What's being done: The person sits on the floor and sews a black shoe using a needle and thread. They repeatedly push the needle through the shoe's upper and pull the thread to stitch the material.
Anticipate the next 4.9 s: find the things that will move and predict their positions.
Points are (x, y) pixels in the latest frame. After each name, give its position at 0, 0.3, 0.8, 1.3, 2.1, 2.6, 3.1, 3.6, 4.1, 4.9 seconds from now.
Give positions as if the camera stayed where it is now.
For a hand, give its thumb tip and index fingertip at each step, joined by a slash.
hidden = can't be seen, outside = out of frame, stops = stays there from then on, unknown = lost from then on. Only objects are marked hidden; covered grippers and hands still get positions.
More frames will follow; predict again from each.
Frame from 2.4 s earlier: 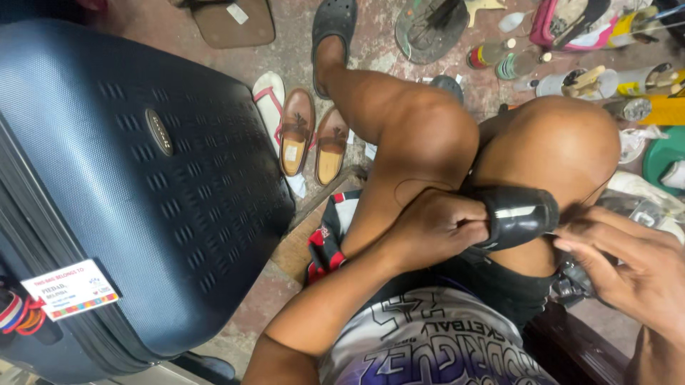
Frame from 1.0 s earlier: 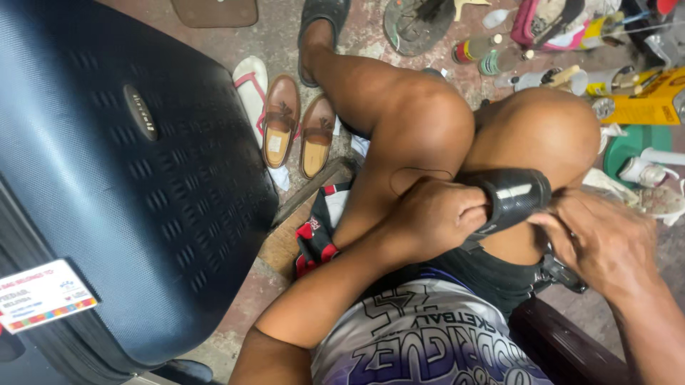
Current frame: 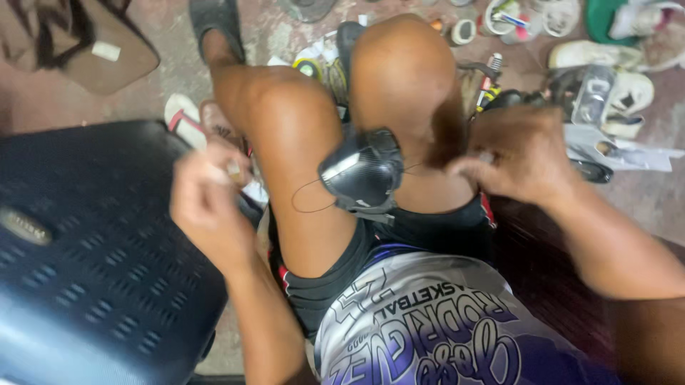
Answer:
black shoe: (362, 174) (362, 174) (362, 174) (341, 165) (368, 187) (370, 160) (379, 180) (361, 177) (363, 165) (355, 176)
stitching awl needle: (476, 158) (444, 162) (446, 152) (415, 171) (459, 184) (392, 197) (423, 186) (457, 173) (420, 162) (464, 181)
black thread: (300, 198) (306, 207) (297, 205) (411, 118) (403, 195) (427, 98) (409, 153) (409, 162) (308, 196) (276, 167)
left hand: (215, 156)/(228, 149) (173, 47)/(194, 38) (228, 73)/(233, 66) (410, 182)/(414, 169) (382, 203)/(377, 155) (417, 201)/(385, 128) (423, 210)/(373, 128) (335, 209)/(312, 170) (267, 205)/(257, 244) (337, 198)/(315, 219)
right hand: (442, 164)/(484, 150) (433, 174)/(470, 160) (431, 169)/(465, 159) (411, 182)/(460, 169) (426, 204)/(430, 195) (405, 191)/(404, 178) (581, 72)/(574, 57) (456, 176)/(429, 149) (376, 192)/(387, 126) (435, 212)/(431, 122)

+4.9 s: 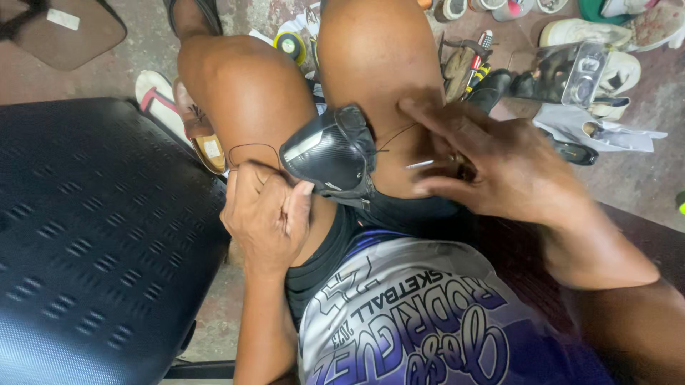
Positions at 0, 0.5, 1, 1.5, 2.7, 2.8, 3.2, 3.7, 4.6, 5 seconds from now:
black shoe: (330, 155) (328, 156) (328, 154) (318, 161) (330, 147) (330, 147) (327, 146) (323, 142) (317, 142) (330, 162)
stitching awl needle: (444, 161) (402, 145) (396, 146) (424, 152) (375, 139) (371, 141) (366, 139) (362, 133) (349, 128) (364, 162)
black thread: (248, 147) (265, 187) (301, 193) (378, 160) (420, 96) stops
left hand: (312, 179)/(288, 201) (169, 191)/(162, 191) (286, 172)/(270, 209) (295, 180)/(280, 191) (319, 148)/(320, 138) (318, 149)/(319, 139) (318, 150)/(321, 143) (321, 151)/(322, 147) (322, 151)/(325, 151) (336, 175)/(336, 170)
right hand: (414, 194)/(410, 97) (362, 183)/(367, 103) (349, 188)/(355, 99) (376, 174)/(387, 169) (406, 145)/(388, 130) (403, 147)/(385, 133) (400, 145)/(380, 130) (415, 146)/(376, 126) (374, 132)/(367, 132) (397, 158)/(379, 156)

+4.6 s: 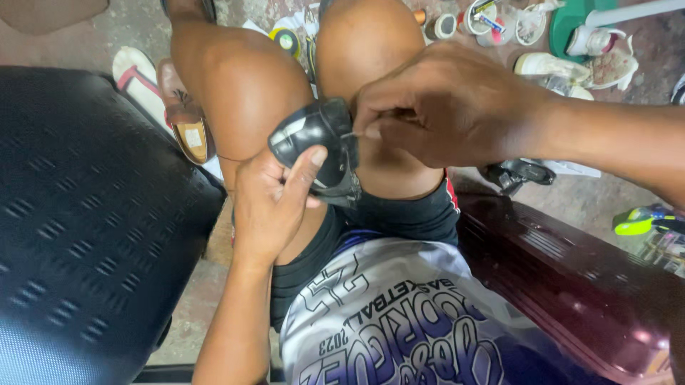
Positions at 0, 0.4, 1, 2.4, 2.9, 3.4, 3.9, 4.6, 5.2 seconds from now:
black shoe: (318, 144) (330, 165) (326, 157) (327, 150) (378, 164) (378, 164) (378, 164) (363, 160) (358, 165)
stitching awl needle: (355, 133) (365, 168) (357, 154) (362, 155) (469, 144) (473, 160) (465, 151) (424, 156) (413, 159)
black thread: (420, 107) (420, 107) (420, 107) (420, 107) (270, 213) (227, 223) (243, 204) (254, 187) (246, 187)
left hand: (324, 154)/(325, 153) (336, 179)/(334, 174) (333, 169)/(332, 169) (333, 172)/(329, 170) (242, 228)/(221, 214) (322, 229)/(331, 232) (342, 225)/(333, 215) (345, 183)/(349, 185) (348, 184)/(343, 200)
right hand: (379, 139)/(373, 138) (399, 165)/(382, 162) (380, 159)/(386, 155) (381, 161)/(385, 150) (444, 151)/(448, 145) (447, 163)/(451, 156) (446, 158)/(446, 150) (436, 169)/(436, 157) (431, 174)/(428, 155)

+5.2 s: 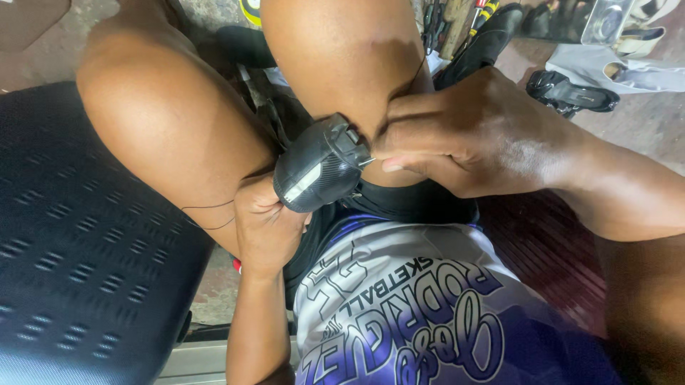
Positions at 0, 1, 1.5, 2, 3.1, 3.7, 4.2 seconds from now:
black shoe: (319, 166) (318, 168) (309, 171) (291, 183) (278, 176) (281, 186) (293, 194)
stitching awl needle: (369, 160) (365, 166) (386, 131) (424, 134) (417, 181) (370, 237) hidden
black thread: (205, 209) (209, 203) (206, 218) (367, 149) (205, 238) (366, 161) (370, 121)
left hand: (315, 185)/(312, 204) (315, 186)/(312, 186) (309, 185)/(308, 200) (211, 219)/(205, 211) (364, 210)/(326, 165) (346, 267)/(278, 240) (322, 260)/(266, 233)
right hand: (392, 174)/(386, 153) (375, 181)/(393, 153) (375, 170)/(429, 108) (415, 150)/(460, 114) (362, 200)/(367, 190) (308, 255)/(306, 232) outside

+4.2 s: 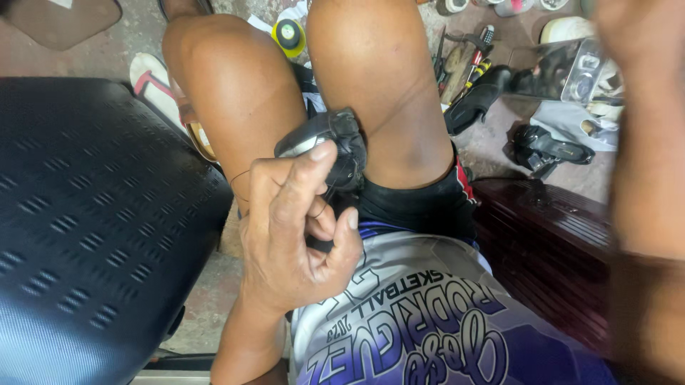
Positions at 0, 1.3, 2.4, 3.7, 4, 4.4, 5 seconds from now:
black shoe: (330, 148) (327, 150) (360, 131) (385, 143) (395, 137) (383, 137) (367, 128)
stitching awl needle: hidden (385, 188) (416, 125) (458, 124) (454, 123) (444, 140) (425, 124)
black thread: (396, 109) (406, 93) (274, 178) (265, 128) (373, 109) (477, 90) (466, 82)
left hand: (348, 207)/(320, 145) (363, 226)/(363, 194) (208, 189)/(204, 215) (245, 161)/(250, 167) (371, 160)/(374, 137) (377, 140)/(387, 124) (358, 144)/(364, 135)
right hand: (565, 8)/(577, 11) (394, 177)/(386, 132) (366, 163)/(370, 88) (410, 170)/(413, 94) (413, 168)/(408, 96) (405, 172)/(425, 84) (389, 160)/(413, 84)

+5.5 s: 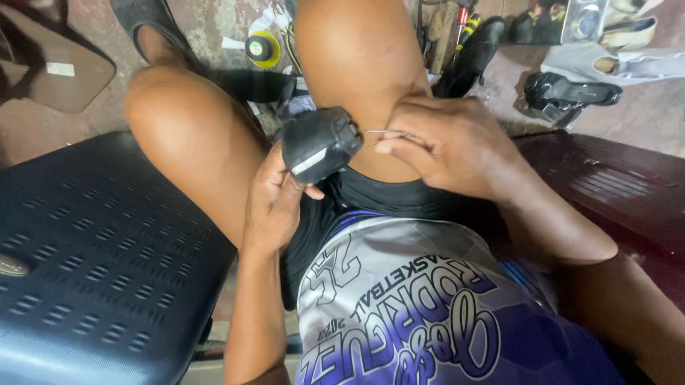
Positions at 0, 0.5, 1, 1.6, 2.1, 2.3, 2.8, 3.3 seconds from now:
black shoe: (319, 144) (303, 149) (294, 149) (280, 144) (276, 141) (275, 138) (282, 141) (287, 145)
stitching awl needle: (392, 134) (387, 138) (383, 144) (375, 152) (307, 144) (305, 142) (315, 145) (312, 152)
black thread: (400, 105) (392, 91) (366, 116) (389, 85) stops
left hand: (305, 165)/(317, 154) (308, 172)/(316, 151) (287, 199)/(298, 157) (264, 148)/(274, 129) (265, 148)/(274, 130) (270, 149)/(277, 131) (295, 154)/(287, 139) (311, 163)/(280, 154)
right hand: (376, 145)/(397, 131) (345, 157)/(363, 167) (374, 107)/(364, 131) (358, 147)/(338, 138) (339, 146)/(308, 134) (340, 148)/(305, 134) (354, 148)/(327, 142) (357, 165)/(323, 149)

